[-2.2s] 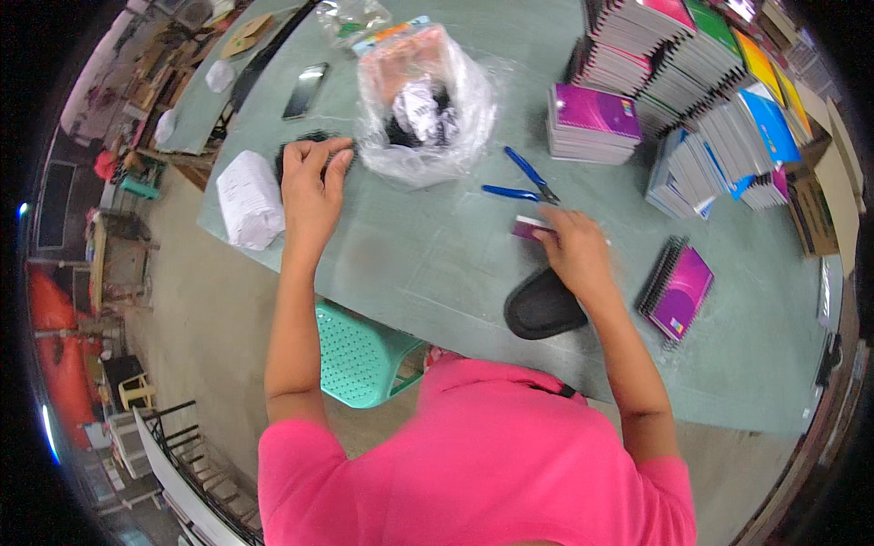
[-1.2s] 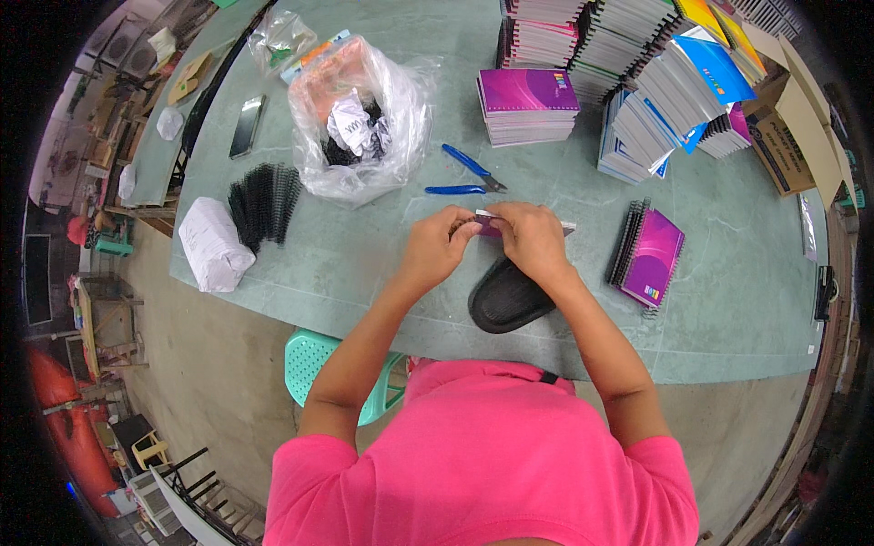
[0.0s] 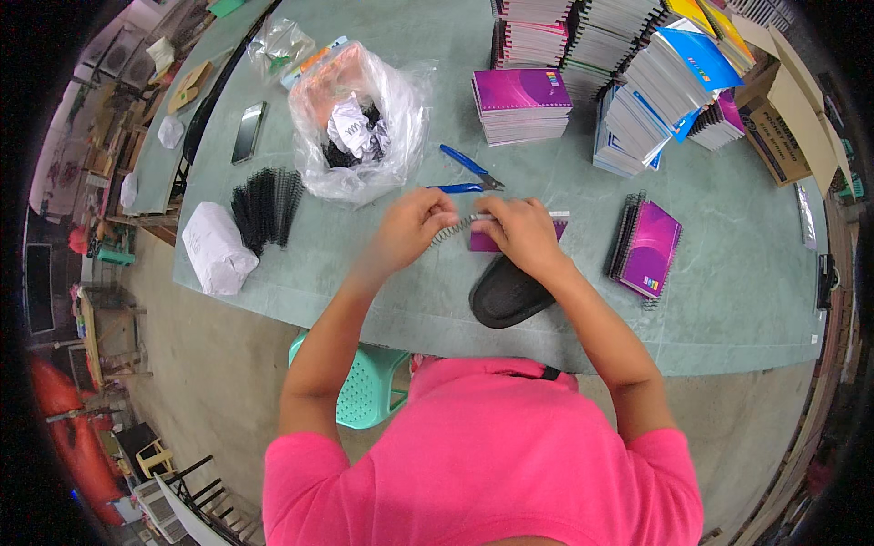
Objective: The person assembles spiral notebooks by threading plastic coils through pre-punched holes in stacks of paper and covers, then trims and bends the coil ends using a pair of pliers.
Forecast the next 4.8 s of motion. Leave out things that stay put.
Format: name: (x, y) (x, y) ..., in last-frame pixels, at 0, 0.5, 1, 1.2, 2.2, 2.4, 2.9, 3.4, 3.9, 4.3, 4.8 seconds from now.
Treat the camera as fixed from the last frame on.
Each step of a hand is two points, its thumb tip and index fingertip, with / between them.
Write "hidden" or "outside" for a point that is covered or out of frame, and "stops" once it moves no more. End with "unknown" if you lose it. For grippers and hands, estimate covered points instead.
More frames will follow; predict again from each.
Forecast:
black rubber sole piece: (508, 295) (508, 295) (508, 295) (518, 297) (507, 207) (520, 212) (508, 310) (503, 303) stops
purple notebook: (518, 231) (519, 216) (523, 210) (512, 211) (531, 227) (541, 229) (526, 224) (539, 230) (521, 225) (579, 224) (655, 241)
black spiral coil: (451, 228) (451, 214) (438, 205) (443, 207) hidden hidden (513, 214) (516, 219) (516, 218) (576, 204) (670, 257)
left hand: (452, 213)/(449, 210) (470, 221)/(460, 205) (482, 237)/(473, 213) (501, 285)/(503, 236) (490, 213)/(495, 187) (506, 221)/(515, 195) (508, 286)/(510, 266) (542, 238)/(539, 218) (558, 252)/(567, 236) (551, 210)/(555, 178) (634, 286)/(652, 267)
right hand: (481, 225)/(484, 209) (505, 218)/(500, 207) (485, 216)/(486, 200) (502, 210)/(506, 191) (534, 239)/(531, 226) (535, 241)/(530, 225) (538, 240)/(533, 220) (541, 243)/(535, 234) (548, 247)/(540, 242) (587, 237)/(580, 232) (662, 264)/(670, 250)

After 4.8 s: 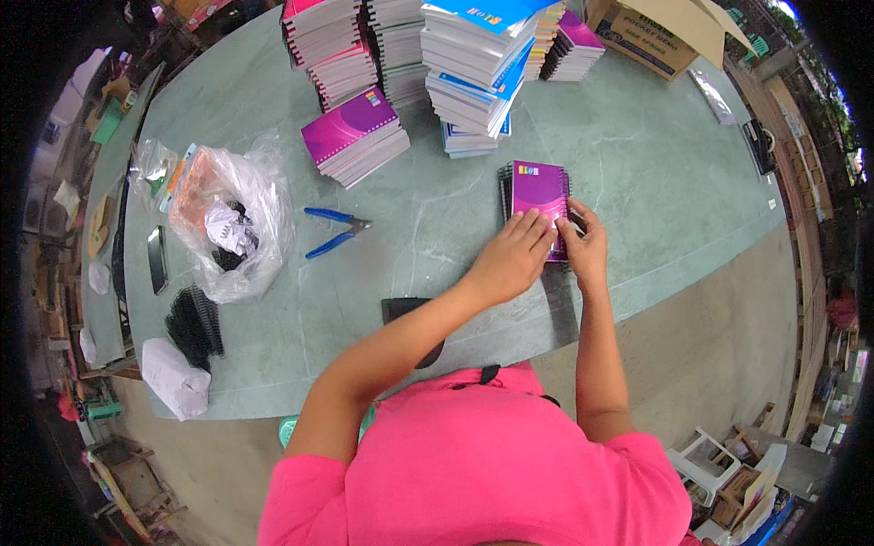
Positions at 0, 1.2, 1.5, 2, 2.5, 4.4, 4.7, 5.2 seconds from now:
black rubber sole piece: (411, 328) (411, 328) (411, 328) (411, 328) (411, 328) (368, 268) (355, 262) (361, 260)
purple notebook: (348, 124) (409, 241) (412, 246) (403, 240) (425, 236) (412, 232) (406, 241) (410, 242)
black spiral coil: (568, 207) (525, 213) stops
black spiral coil: hidden hidden hidden (148, 379) (363, 262) (347, 247) (349, 248) (356, 249)
left hand: (541, 253)/(551, 226) (220, 333)/(214, 339) (223, 334)/(217, 342) (147, 351)/(146, 346) (384, 271)/(371, 243) (367, 286)/(347, 257) (348, 271)/(347, 231) (352, 261)/(346, 227)
right hand: (565, 216)/(570, 198) (410, 241)/(409, 239) (410, 243)/(414, 239) (397, 247)/(400, 240) (389, 249)/(392, 242) (421, 229)/(415, 220) (424, 231)/(418, 223) (428, 231)/(423, 222)

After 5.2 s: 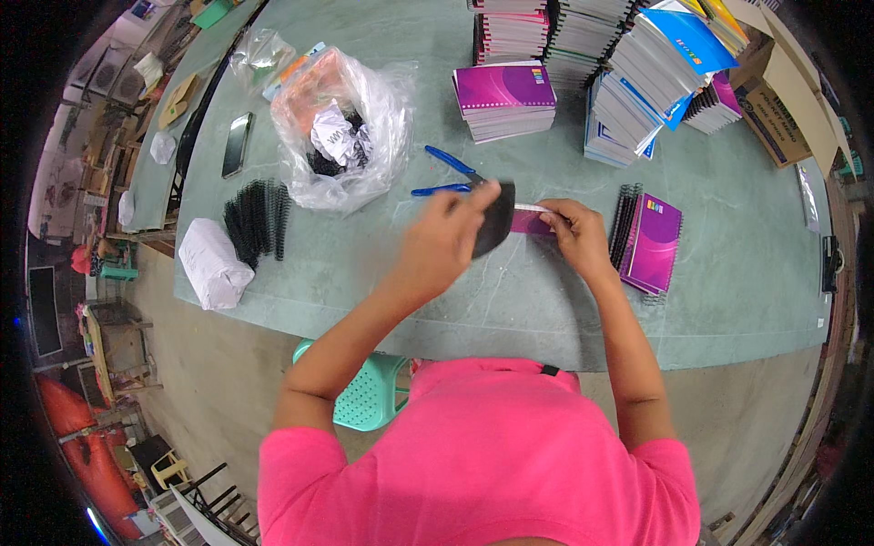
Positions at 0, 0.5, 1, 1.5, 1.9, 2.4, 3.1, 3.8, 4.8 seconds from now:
black rubber sole piece: (492, 218) (482, 250) (505, 253) (518, 254) (539, 205) (537, 253) (556, 243) (512, 308) (503, 299)
purple notebook: (522, 220) (520, 226) (540, 219) (544, 226) (561, 224) (536, 221) (539, 212) (531, 219) (689, 230)
black spiral coil: (467, 206) (473, 210) (489, 205) (504, 209) (504, 207) (504, 204) (513, 187) (522, 207) (672, 219)
left hand: (472, 216)/(481, 181) (471, 241)/(494, 214) (491, 241)/(511, 212) (508, 243)/(530, 215) (526, 211)/(536, 172) (515, 240)/(544, 215) (532, 242)/(561, 219) (514, 290)/(527, 268) (539, 176)/(537, 151)
right hand: (544, 217)/(541, 206) (545, 222)/(543, 211) (557, 218)/(555, 206) (561, 224)/(555, 208) (566, 235)/(566, 219) (552, 233)/(553, 222) (558, 235)/(556, 220) (545, 237)/(542, 219) (672, 266)/(682, 237)

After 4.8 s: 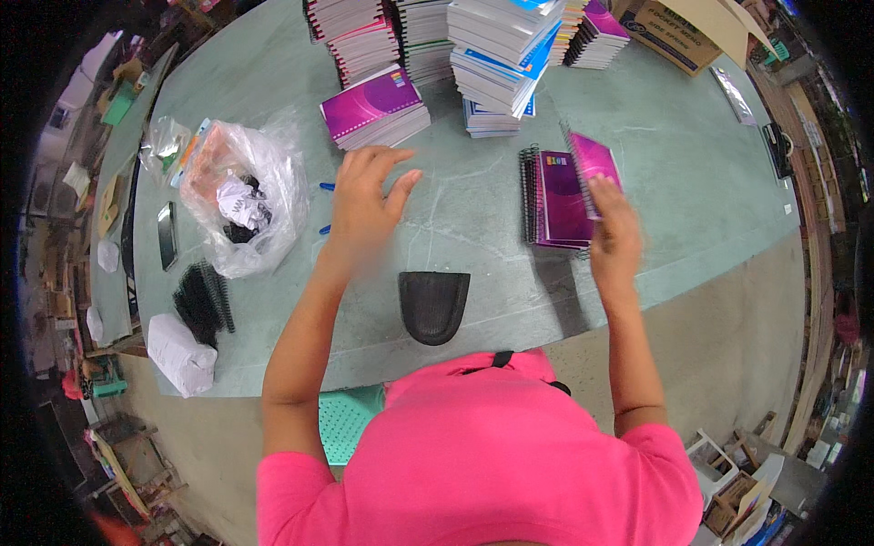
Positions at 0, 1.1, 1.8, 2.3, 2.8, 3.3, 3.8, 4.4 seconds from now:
purple notebook: (595, 171) (571, 200) stops
purple notebook: (370, 102) (420, 233) (425, 224) (418, 224) (437, 223) (434, 226) (428, 228) (423, 221)
black spiral coil: (575, 167) (546, 198) stops
black spiral coil: hidden hidden hidden (210, 300) (371, 246) (372, 243) (351, 257) (355, 242)
left hand: (416, 178)/(407, 155) (351, 249)/(344, 240) (218, 308)/(210, 314) (221, 285)/(212, 265) (377, 247)/(376, 241) (382, 242)/(376, 238) (375, 245)/(365, 239) (371, 258)/(353, 243)
right hand: (592, 212)/(590, 180) (426, 235)/(429, 232) (405, 228)/(399, 219) (386, 235)/(389, 226) (395, 239)/(406, 230) (396, 241)/(404, 238) (382, 248)/(379, 235) (378, 242)/(371, 223)

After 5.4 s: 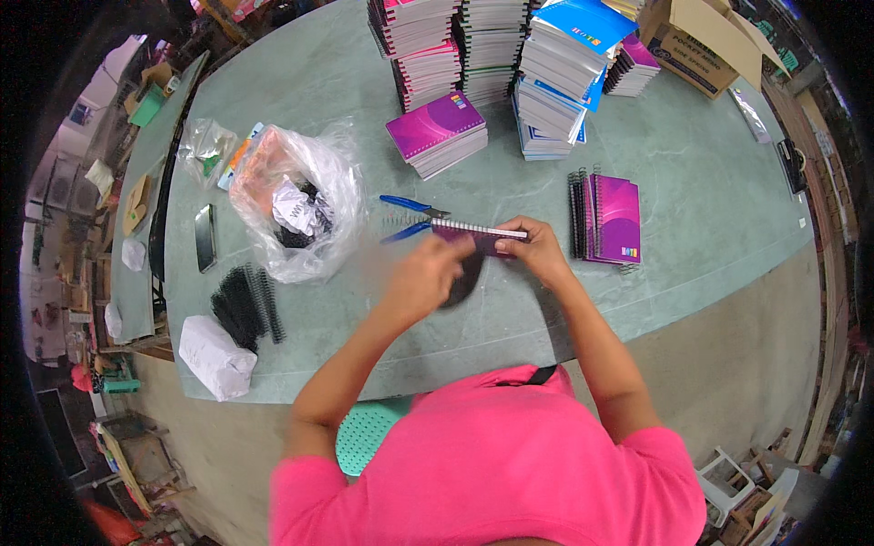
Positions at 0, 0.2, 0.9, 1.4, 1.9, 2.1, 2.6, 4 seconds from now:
black rubber sole piece: (462, 273) (463, 231) (499, 331) (489, 329) stops
purple notebook: (481, 239) (491, 247) (471, 252) (482, 249) (476, 250) (487, 247) (613, 173) (620, 214)
purple notebook: (434, 124) (434, 124) (434, 124) (434, 124) (434, 124) (434, 124) (434, 124) (475, 240)
black spiral coil: (437, 222) (441, 228) (455, 249) (458, 246) (455, 242) (467, 244) (621, 173) (598, 211)
left hand: (455, 272)/(466, 246) (460, 248)/(468, 217) (493, 312)/(486, 290) (497, 255)/(490, 236) (517, 257)/(516, 245) (517, 254)/(518, 227) (610, 204)/(620, 173) (288, 326)/(275, 329)
right hand: (497, 248)/(493, 237) (497, 252)/(493, 244) (493, 257)/(481, 246) (497, 255)/(487, 248) (505, 252)/(495, 248) (506, 256)/(497, 251) (646, 231)/(637, 219) (484, 236)/(489, 232)

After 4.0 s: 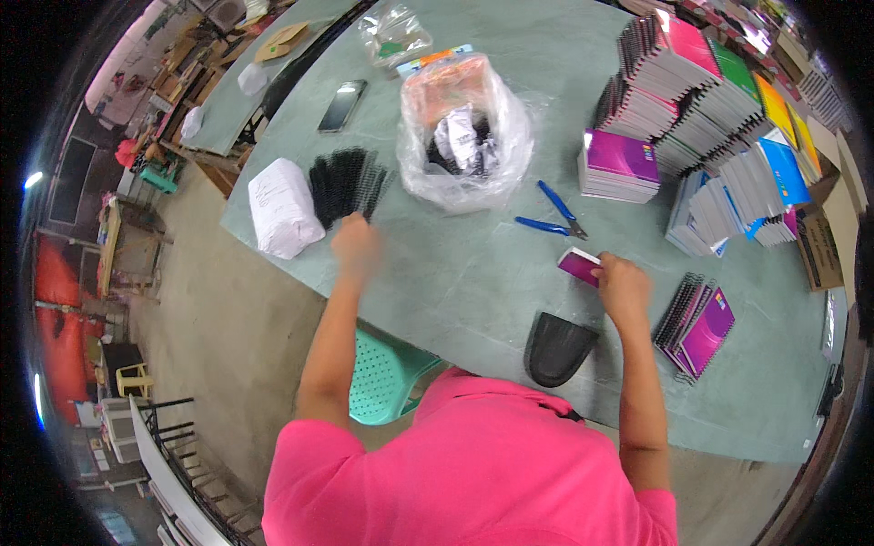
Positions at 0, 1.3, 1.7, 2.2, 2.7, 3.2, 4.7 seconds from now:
black rubber sole piece: (559, 348) (559, 348) (559, 348) (559, 348) (558, 359) (581, 274) (554, 342)
purple notebook: (587, 269) (600, 277) (597, 274) (599, 272) (586, 261) (599, 269) (603, 280)
black spiral coil: (359, 212) (550, 255) (538, 244) (543, 249) (533, 232) (566, 229) (601, 271)
left hand: (372, 227)/(358, 222) (557, 261)/(550, 261) (545, 255)/(540, 241) (539, 245)/(537, 239) (552, 340)/(554, 320) (570, 257)/(587, 232) (605, 287)/(610, 271)
right hand: (598, 271)/(604, 271) (577, 265)/(574, 252) (559, 260)/(565, 246) (564, 261)/(570, 245) (604, 266)/(606, 255) (612, 281)/(612, 270) (615, 293)/(615, 279)

